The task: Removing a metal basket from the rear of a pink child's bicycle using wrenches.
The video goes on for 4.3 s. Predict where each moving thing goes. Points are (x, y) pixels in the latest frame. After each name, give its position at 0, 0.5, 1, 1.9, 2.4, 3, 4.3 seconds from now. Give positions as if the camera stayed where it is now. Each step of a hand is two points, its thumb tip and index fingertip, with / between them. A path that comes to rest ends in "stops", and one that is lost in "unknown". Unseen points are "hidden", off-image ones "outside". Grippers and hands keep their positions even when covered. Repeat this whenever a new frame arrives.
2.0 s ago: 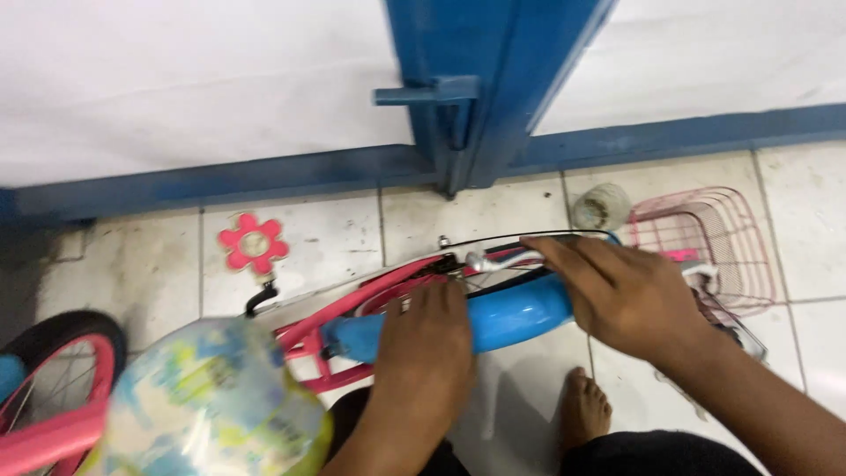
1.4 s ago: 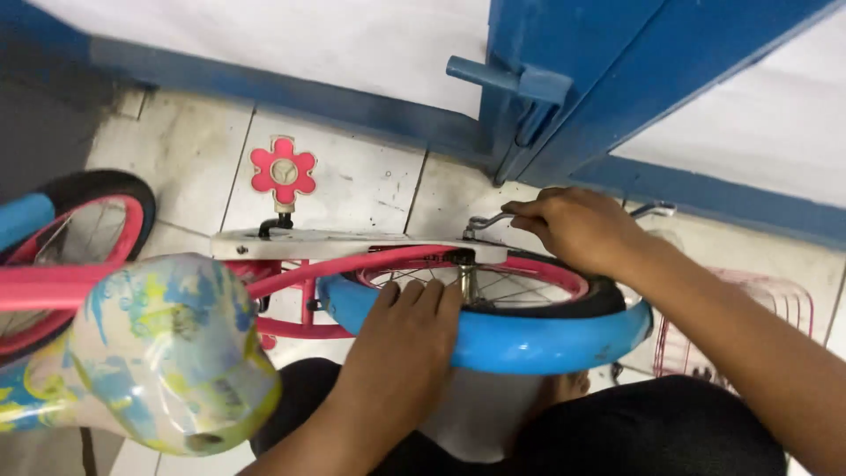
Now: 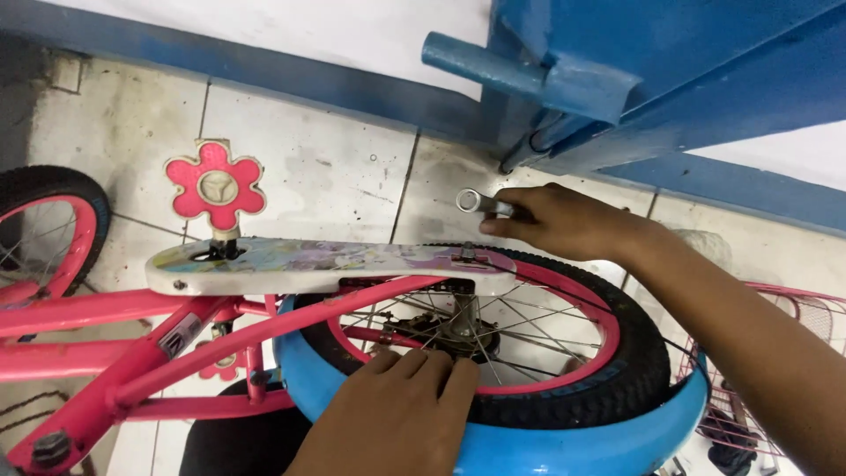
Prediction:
silver ring wrench: (505, 209) (492, 224) stops
right hand: (488, 227)/(501, 231) (477, 250)/(472, 254) (473, 253)/(491, 256) (472, 242)/(482, 248) (470, 245)/(483, 254) (474, 251)/(478, 261) (479, 251)/(466, 252)

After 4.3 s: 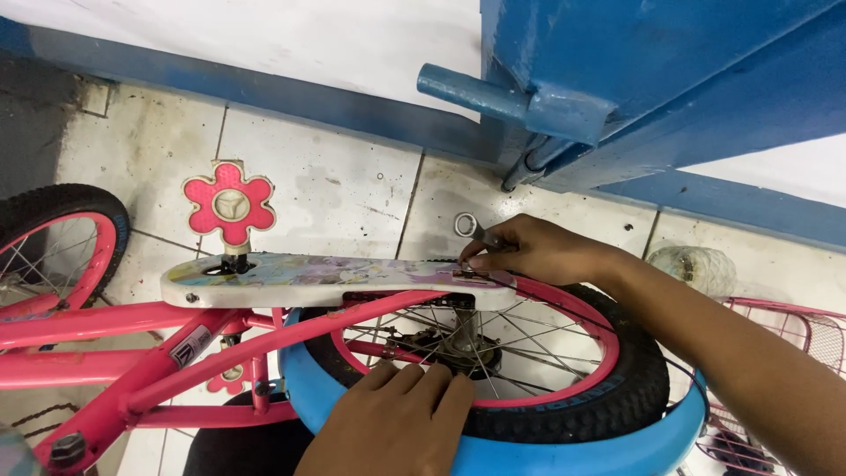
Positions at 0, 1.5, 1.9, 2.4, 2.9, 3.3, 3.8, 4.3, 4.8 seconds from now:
pink child's bicycle: (287, 333) (297, 330) (296, 328) (295, 331) (297, 331) (298, 331) (297, 331) (296, 331) (261, 332)
silver ring wrench: (489, 238) (492, 243) (493, 236) (498, 239) (494, 243) (496, 239) (496, 240) (496, 244) (507, 246)
left hand: (454, 421)/(462, 381) (453, 419)/(461, 379) (453, 418)/(461, 377) (455, 419)/(464, 379) (453, 423)/(462, 384) (454, 421)/(463, 380) (452, 420)/(461, 380) (451, 421)/(460, 381) (425, 473)/(446, 384)
right hand: (477, 265)/(465, 267) (478, 267)/(465, 269) (480, 262)/(468, 267) (480, 268)/(466, 269) (479, 268)/(466, 270) (481, 267)/(467, 269) (480, 266)/(468, 269) (479, 269)/(467, 269) (484, 262)/(503, 266)

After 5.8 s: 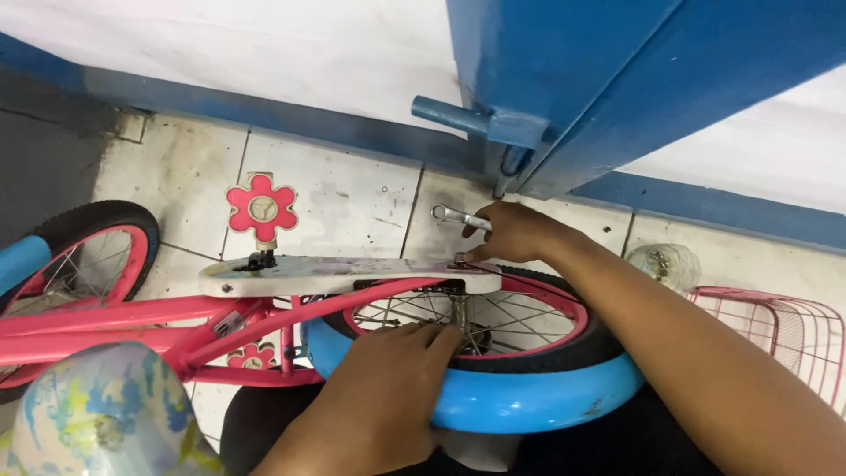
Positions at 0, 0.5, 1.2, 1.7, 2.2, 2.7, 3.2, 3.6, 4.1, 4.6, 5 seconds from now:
silver ring wrench: (478, 222) (476, 224) (478, 218) (475, 223) (471, 230) (474, 233) (474, 231) (476, 232) (469, 236) stops
right hand: (471, 262)/(471, 241) (471, 264)/(473, 239) (469, 259)/(473, 231) (459, 252)/(478, 248) (468, 257)/(467, 251) (452, 252)/(490, 253) (457, 248)/(484, 250) (464, 250)/(487, 250) (471, 253)/(468, 250) (454, 260)/(479, 260) (474, 261)/(454, 252)

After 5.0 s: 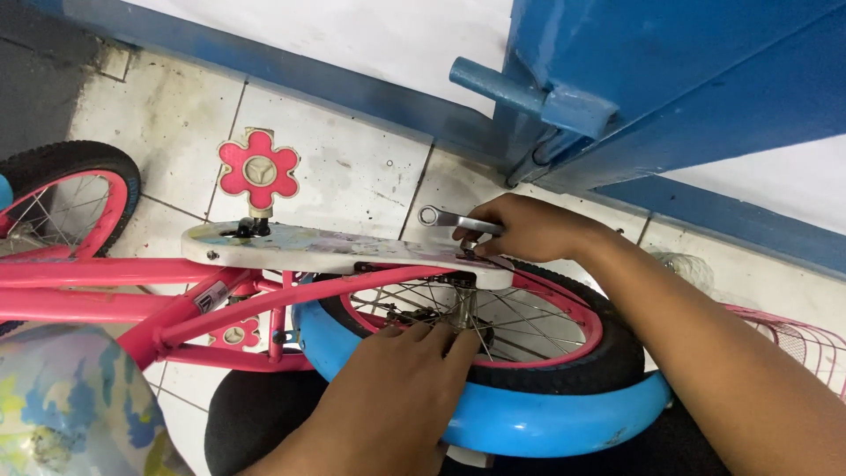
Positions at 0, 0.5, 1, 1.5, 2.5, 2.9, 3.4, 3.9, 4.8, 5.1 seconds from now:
silver ring wrench: (478, 226) (476, 221) (478, 216) (477, 230) (475, 226) (481, 216) (476, 218) (483, 212) (481, 206) (484, 214)
left hand: (431, 428)/(469, 346) (443, 422)/(473, 349) (449, 418)/(471, 349) (447, 425)/(470, 353) (453, 428)/(469, 354) (446, 448)/(471, 350) (445, 447)/(468, 356) (449, 421)/(468, 353) (447, 432)/(470, 353) (452, 418)/(468, 354)
right hand: (485, 253)/(463, 241) (478, 246)/(457, 238) (463, 246)/(469, 231) (476, 249)/(471, 250) (468, 249)/(464, 245) (478, 253)/(472, 236) (482, 248)/(466, 237) (475, 242)/(485, 248) (480, 251)/(496, 235) (465, 255)/(479, 251)

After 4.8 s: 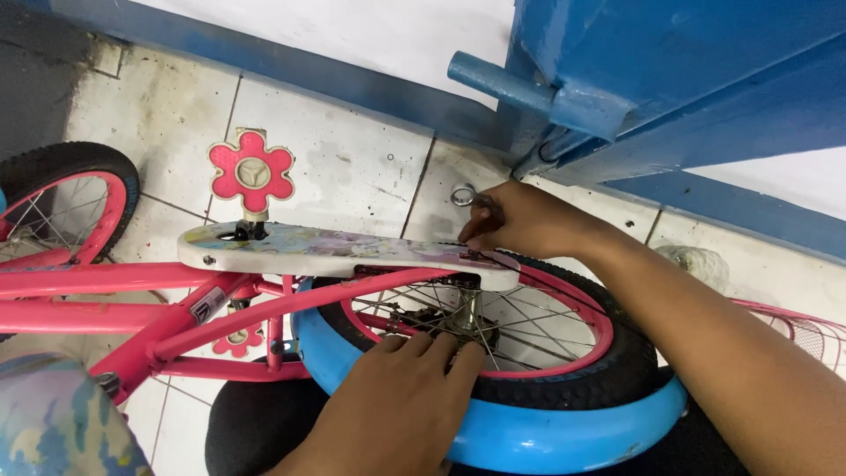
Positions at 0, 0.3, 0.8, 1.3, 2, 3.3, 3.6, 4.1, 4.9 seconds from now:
pink child's bicycle: (295, 300) (295, 301) (292, 300) (296, 302) (296, 302) (295, 300) (295, 300) (290, 300) (255, 331)
silver ring wrench: (481, 201) (484, 210) (485, 202) (489, 213) (476, 214) (484, 208) (480, 214) (490, 200) (536, 254)
steel axle nut: (472, 246) (471, 248) (472, 247) (473, 244) (474, 244) (476, 243) (475, 243) (474, 236) (505, 275)
left hand: (445, 437)/(469, 356) (450, 423)/(466, 357) (445, 426)/(465, 357) (444, 437)/(470, 355) (436, 444)/(466, 355) (434, 437)/(467, 358) (436, 440)/(466, 360) (433, 441)/(467, 359) (417, 451)/(463, 369)
right hand: (480, 248)/(496, 232) (464, 252)/(479, 248) (475, 249)/(498, 235) (489, 250)/(477, 250) (478, 249)/(485, 243) (481, 246)/(484, 235) (471, 243)/(488, 238) (483, 236)/(504, 231) (535, 275)/(513, 245)

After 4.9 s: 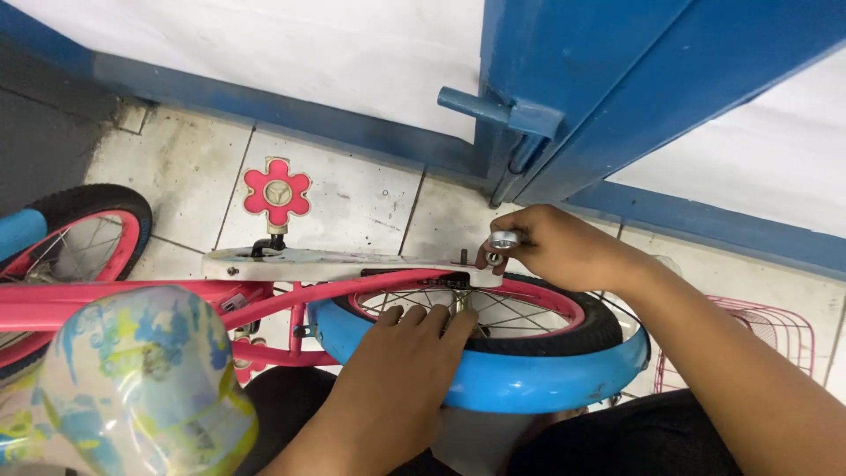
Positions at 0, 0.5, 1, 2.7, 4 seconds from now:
pink child's bicycle: (307, 294) (301, 324) (335, 332) hidden (437, 294)
silver ring wrench: (516, 239) (562, 277) (568, 341) (599, 446) (600, 439)
steel axle nut: (493, 258) hidden hidden hidden (594, 398)
left hand: (431, 391)/(465, 321) (455, 425)/(470, 336) (450, 422)/(480, 334) unknown
right hand: (515, 253)/(499, 236) (584, 287)/(548, 279) (575, 338)/(564, 341) (600, 456)/(591, 428) (577, 431)/(575, 409)

